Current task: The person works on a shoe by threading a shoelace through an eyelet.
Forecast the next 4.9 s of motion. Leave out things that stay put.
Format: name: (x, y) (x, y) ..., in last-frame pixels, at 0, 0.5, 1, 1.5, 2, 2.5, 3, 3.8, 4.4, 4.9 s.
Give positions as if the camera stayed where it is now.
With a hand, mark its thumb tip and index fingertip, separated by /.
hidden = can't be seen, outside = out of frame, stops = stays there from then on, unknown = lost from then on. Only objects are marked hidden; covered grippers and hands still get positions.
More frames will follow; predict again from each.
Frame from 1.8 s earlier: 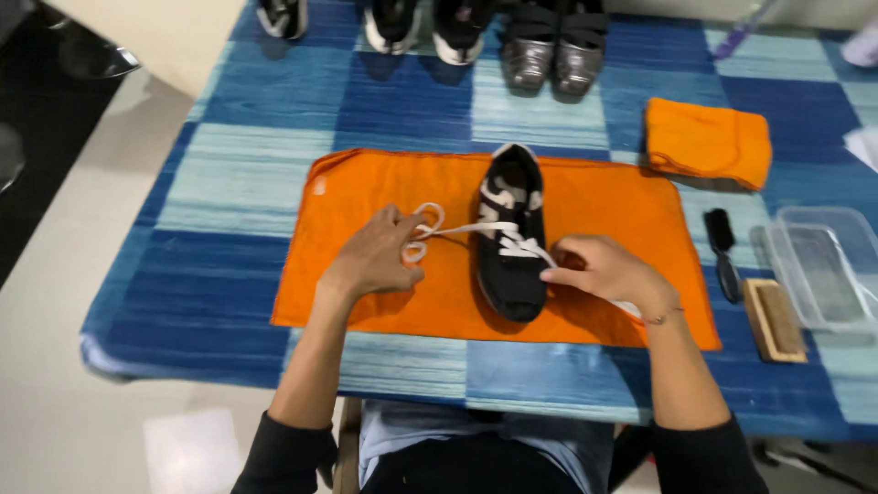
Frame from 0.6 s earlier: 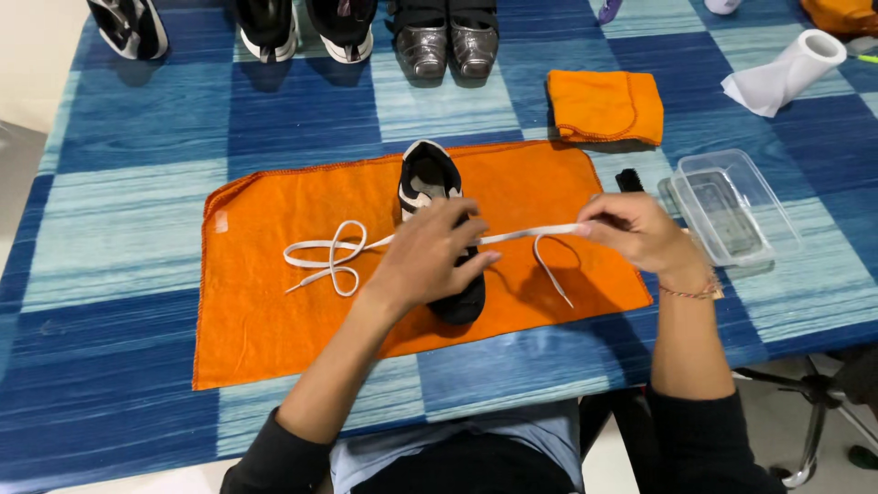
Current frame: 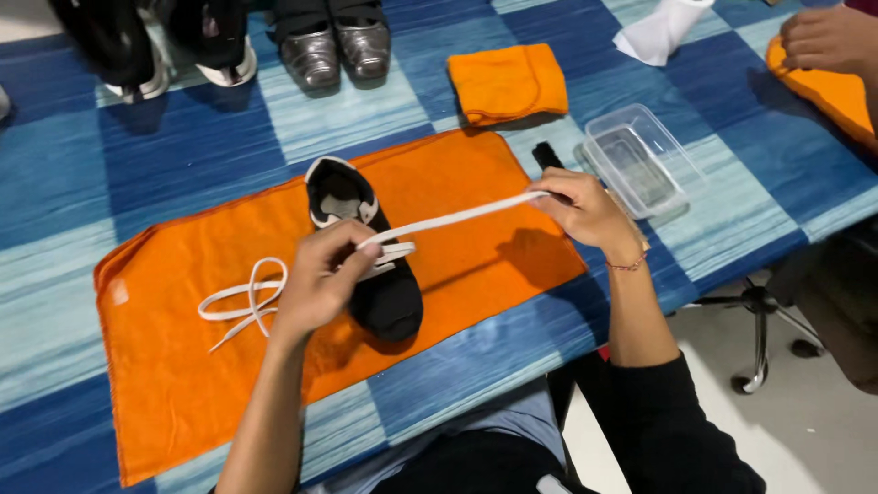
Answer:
white shoelace: (398, 236) (347, 255) (369, 259) (328, 255) (391, 251) (374, 258) (376, 256) (374, 251) (344, 253) (345, 259)
left hand: (377, 250)/(376, 263) (412, 307)/(417, 285) (385, 256)/(387, 250) (407, 252)/(413, 245) (382, 240)/(384, 224) (359, 251)/(353, 237) (362, 251)/(357, 237) (359, 247)/(361, 241) (290, 270)/(294, 265) (344, 270)/(322, 251)
right hand: (528, 200)/(522, 201) (460, 162)/(436, 179) (426, 196)/(418, 211) (462, 244)/(434, 198) (396, 262)/(396, 256) (397, 232)/(397, 241) (383, 234)/(391, 249) (372, 241)/(381, 231) (376, 234)/(375, 219) (371, 241)/(356, 235)

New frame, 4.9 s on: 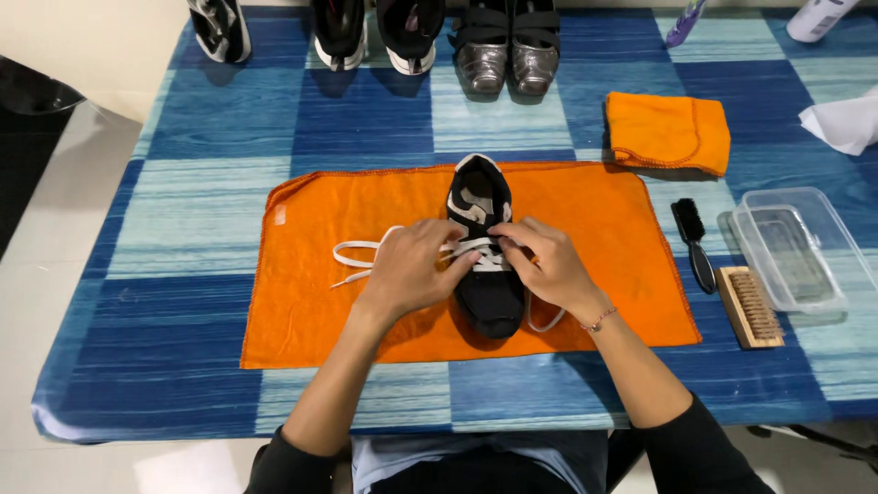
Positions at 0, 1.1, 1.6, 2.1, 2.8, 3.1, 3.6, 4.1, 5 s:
white shoelace: (477, 250) (473, 249) (483, 252) (483, 250) (500, 256) (501, 258) (498, 260) (488, 253) (474, 248)
left hand: (476, 259)/(462, 237) (416, 257)/(408, 249) (473, 254)/(462, 256) (472, 256)/(463, 241) (492, 254)/(488, 243) (495, 242)/(492, 243) (488, 244)/(484, 247) (479, 242)/(475, 246) (456, 253)/(451, 243)
right hand: (503, 241)/(492, 232) (509, 241)/(500, 235) (505, 244)/(497, 230) (512, 248)/(494, 230) (514, 246)/(508, 237) (514, 239)/(508, 242) (521, 237)/(519, 256) (502, 247)/(497, 230) (505, 235)/(495, 233)

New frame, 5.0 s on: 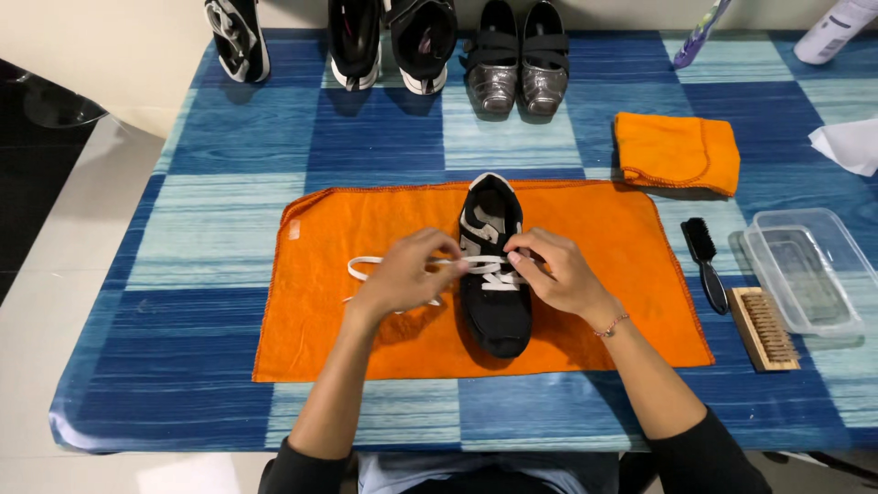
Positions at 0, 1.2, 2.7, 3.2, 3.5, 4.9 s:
left hand: (465, 271)/(460, 262) (492, 273)/(477, 261) (491, 272)/(472, 268) (469, 269)/(464, 271) (454, 269)/(441, 276) (412, 273)/(406, 286)
right hand: (513, 253)/(504, 252) (535, 255)/(505, 249) (568, 241)/(508, 250) stops

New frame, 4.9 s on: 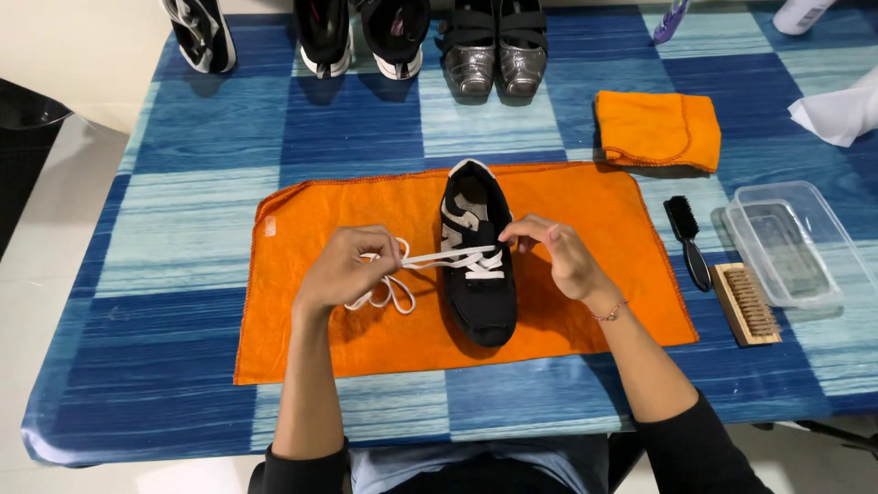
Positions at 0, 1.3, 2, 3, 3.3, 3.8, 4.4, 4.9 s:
white shoelace: (453, 258) (461, 262) (457, 259) (440, 251) (440, 254) (470, 254) stops
left hand: (392, 265)/(386, 278) (456, 258)/(443, 260) (427, 256)/(426, 271) (423, 254)/(434, 242) (427, 245)/(434, 251) (414, 250)/(421, 251) (395, 239)/(403, 246) (395, 237)/(403, 246)
right hand: (553, 224)/(499, 239) (506, 237)/(502, 224) (511, 233)/(506, 220) (463, 269)/(463, 258) (471, 259)/(471, 265) (548, 217)/(550, 262) (569, 224)/(556, 189) (566, 220)/(556, 197)

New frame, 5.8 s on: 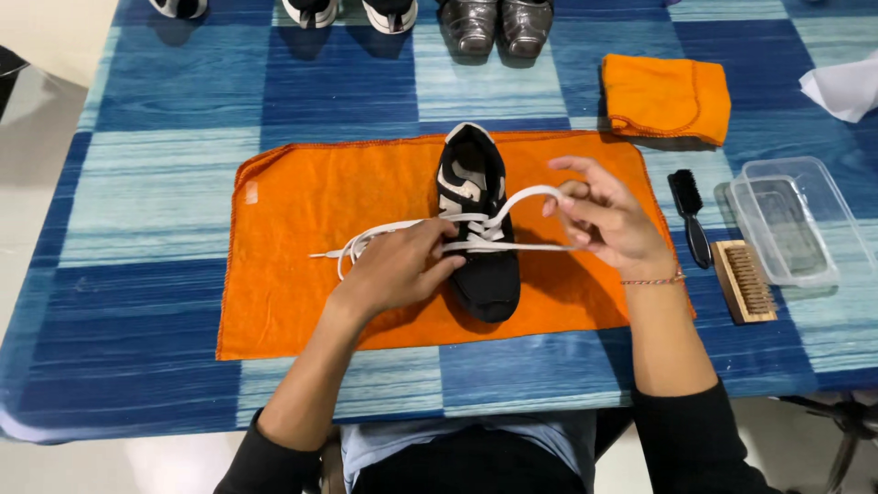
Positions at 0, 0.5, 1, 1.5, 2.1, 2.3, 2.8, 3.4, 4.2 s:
white shoelace: (473, 231) (462, 228) (469, 230) (465, 222) (469, 216) (476, 216) (506, 224) (496, 220) (511, 230)
left hand: (453, 267)/(452, 239) (464, 256)/(465, 260) (465, 252)/(470, 247) (402, 237)/(402, 239) (396, 221)/(406, 230) (398, 216)/(422, 204) (511, 281)/(541, 275) (485, 240)/(480, 206) (505, 243)/(508, 222)
right hand: (566, 204)/(554, 163) (526, 211)/(538, 177) (472, 259)/(466, 250) (549, 192)/(545, 196) (620, 149)/(614, 157) (606, 169)/(604, 164) (592, 196)/(608, 164) (627, 183)/(615, 190) (514, 235)/(545, 227)

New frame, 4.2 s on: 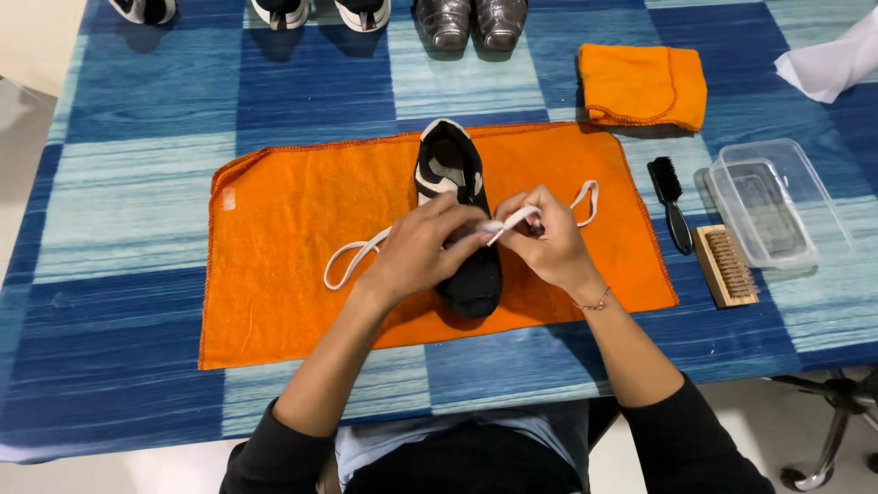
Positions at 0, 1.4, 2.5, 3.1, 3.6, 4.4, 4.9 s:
white shoelace: (491, 226) (463, 232) (478, 236) (442, 237) (460, 245) (464, 227) (460, 219)
left hand: (486, 240)/(487, 218) (445, 242)/(445, 243) (465, 252)/(468, 261) (393, 252)/(382, 270) (465, 256)/(454, 224) (424, 241)/(424, 239) (421, 233)/(421, 229)
right hand: (496, 231)/(525, 222) (502, 218)/(529, 246) (509, 223)/(537, 257) (529, 206)/(556, 227) (498, 234)/(534, 260) (608, 180)/(569, 191) (604, 182)/(569, 196)

